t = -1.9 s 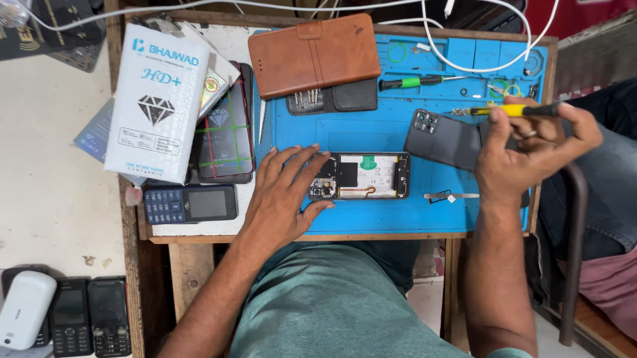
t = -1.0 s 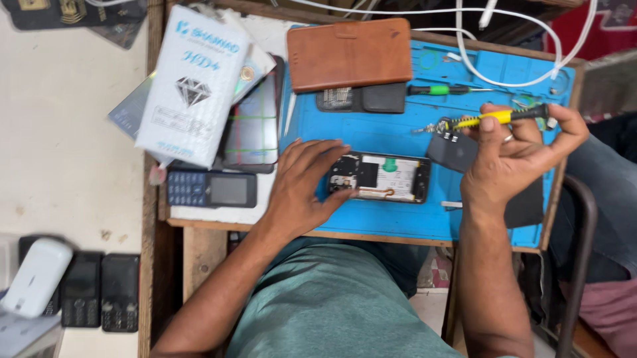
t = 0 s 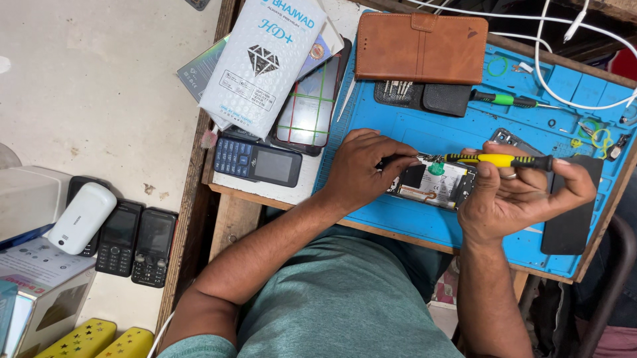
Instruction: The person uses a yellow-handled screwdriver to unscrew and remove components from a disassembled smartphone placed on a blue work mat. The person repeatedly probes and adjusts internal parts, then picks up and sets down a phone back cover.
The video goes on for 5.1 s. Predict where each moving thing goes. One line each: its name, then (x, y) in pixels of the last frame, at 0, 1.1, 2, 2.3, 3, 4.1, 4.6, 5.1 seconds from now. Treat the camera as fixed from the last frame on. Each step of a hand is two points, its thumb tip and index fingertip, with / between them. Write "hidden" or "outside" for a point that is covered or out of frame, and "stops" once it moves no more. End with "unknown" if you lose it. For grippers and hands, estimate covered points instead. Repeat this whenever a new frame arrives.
yellow and black screwdriver: (494, 160) (489, 168) (437, 146) (434, 145) (426, 130) (415, 132) (419, 133) (414, 135)
left hand: (415, 163)/(411, 158) (415, 166)/(414, 153) (351, 154)/(361, 147) (348, 149)/(359, 144) (338, 147)/(344, 157) (357, 152)/(357, 146) (361, 155)/(363, 147) (364, 159)/(362, 151)
right hand: (486, 161)/(544, 169) (480, 169)/(540, 178) (425, 149)/(475, 148) (424, 150)/(472, 149) (405, 143)/(453, 117) (398, 149)/(443, 125) (402, 146)/(449, 121) (399, 145)/(438, 126)

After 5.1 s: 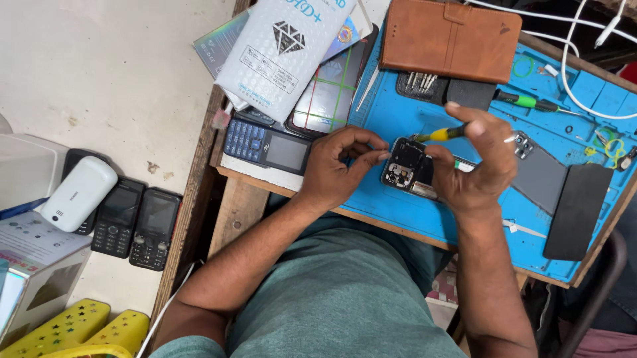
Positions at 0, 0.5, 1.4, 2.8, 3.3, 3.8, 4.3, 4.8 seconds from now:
yellow and black screwdriver: (442, 134) (446, 133) (459, 160) (476, 131) (471, 156) (474, 170) (435, 175) (420, 175)
left hand: (382, 154)/(380, 146) (383, 154)/(385, 145) (385, 160)/(387, 151) (393, 166)/(395, 150) (390, 162)/(392, 154) (400, 186)/(406, 127) (400, 204)/(408, 126) (398, 198)/(406, 129)
right hand: (423, 143)/(472, 127) (421, 140)/(482, 127) (436, 165)/(514, 164) (471, 132)/(528, 119) (458, 160)/(530, 158) (459, 170)/(532, 172) (416, 179)/(470, 179) (406, 182)/(452, 171)

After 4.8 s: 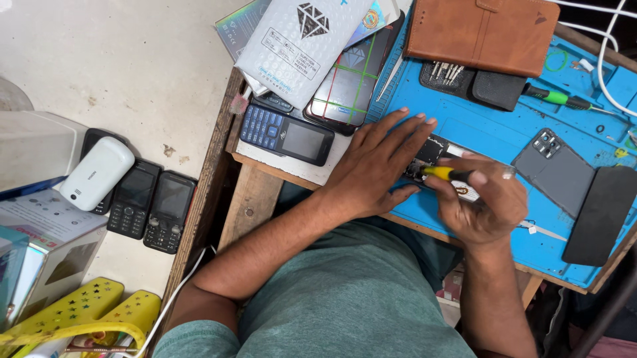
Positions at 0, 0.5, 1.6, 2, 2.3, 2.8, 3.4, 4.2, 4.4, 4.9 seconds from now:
yellow and black screwdriver: (443, 173) (439, 171) (449, 159) (449, 158) (487, 160) (460, 160) (443, 167) (440, 170) (449, 166) (452, 161)
right hand: (426, 180)/(479, 170) (420, 181)/(470, 168) (422, 168)/(476, 148) (429, 167)/(485, 148) (467, 165)/(535, 160) (442, 166)/(500, 161) (418, 163)/(467, 163) (418, 173)/(463, 162) (418, 176)/(479, 165) (420, 172)/(481, 158)

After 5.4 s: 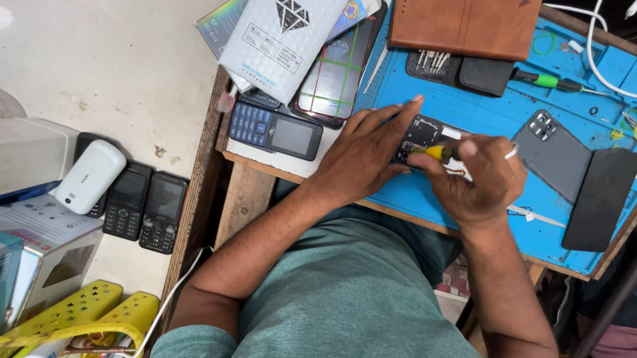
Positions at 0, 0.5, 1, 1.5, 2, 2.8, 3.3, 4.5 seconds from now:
yellow and black screwdriver: (435, 152) (442, 149) (440, 149) (440, 155) (439, 156) (601, 156) (628, 168) (555, 144)
left hand: (408, 175)/(416, 102) (409, 173)/(417, 102) (409, 171)/(419, 101) (410, 174)/(417, 101) (411, 174)/(418, 101) (401, 151)/(411, 94) (407, 157)/(420, 111) (418, 158)/(420, 137)
right hand: (406, 162)/(462, 146) (419, 159)/(470, 143) (414, 161)/(468, 143) (413, 164)/(469, 149) (416, 163)/(473, 149) (606, 159)/(596, 151) (620, 162)/outside (569, 143)/(603, 146)

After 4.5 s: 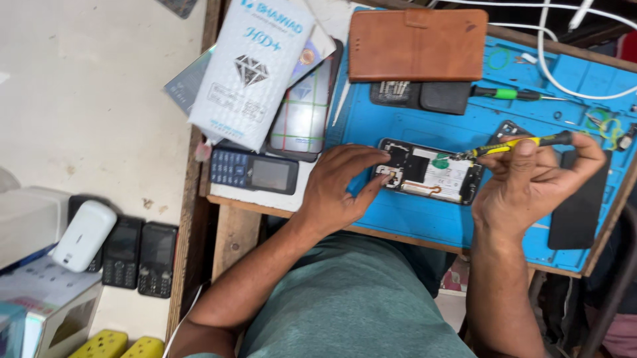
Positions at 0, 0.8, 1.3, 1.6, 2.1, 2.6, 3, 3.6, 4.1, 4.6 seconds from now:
yellow and black screwdriver: (518, 145) (462, 149) (605, 178) (605, 184) (576, 166) (571, 135) (562, 122) (536, 144) (470, 149) (457, 150)
left hand: (386, 177)/(384, 157) (386, 175)/(381, 167) (379, 173)/(375, 166) (376, 170)/(372, 166) (374, 164)/(375, 161) (363, 172)/(366, 163) (357, 163)/(360, 153) (351, 162)/(366, 139) (386, 186)/(384, 164) (386, 187)/(383, 175)
right hand: (529, 144)/(563, 142) (459, 148)/(504, 145) (608, 181)/outside (611, 189)/outside (571, 158)/(628, 183) (565, 132)/(616, 149) (558, 119)/(611, 131) (533, 148)/(599, 147) (471, 140)/(516, 143) (457, 141)/(499, 141)

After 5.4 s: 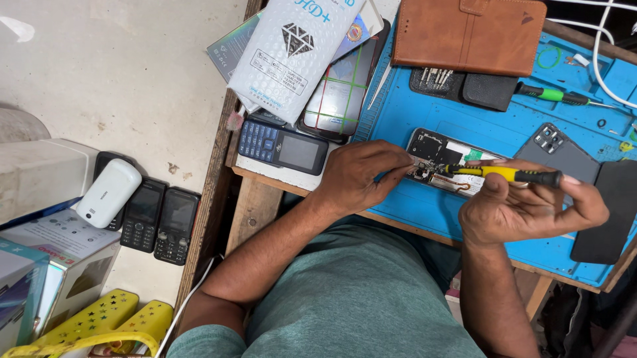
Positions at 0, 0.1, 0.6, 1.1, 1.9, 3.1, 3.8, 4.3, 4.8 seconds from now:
yellow and black screwdriver: (497, 173) (498, 175) (484, 176) (472, 184) (484, 180) (478, 159) (467, 141) (470, 143) (480, 163)
left hand: (411, 171)/(409, 163) (412, 170)/(410, 163) (410, 171)/(410, 163) (410, 172)/(408, 164) (406, 161)/(408, 152) (400, 152)/(404, 141) stops
right hand: (496, 175)/(562, 181) (495, 177)/(560, 181) (470, 181)/(539, 187) (460, 188)/(522, 199) (474, 182)/(536, 191) (477, 153)/(531, 153) (469, 137)/(513, 130) (470, 139)/(515, 133) (476, 164)/(531, 167)

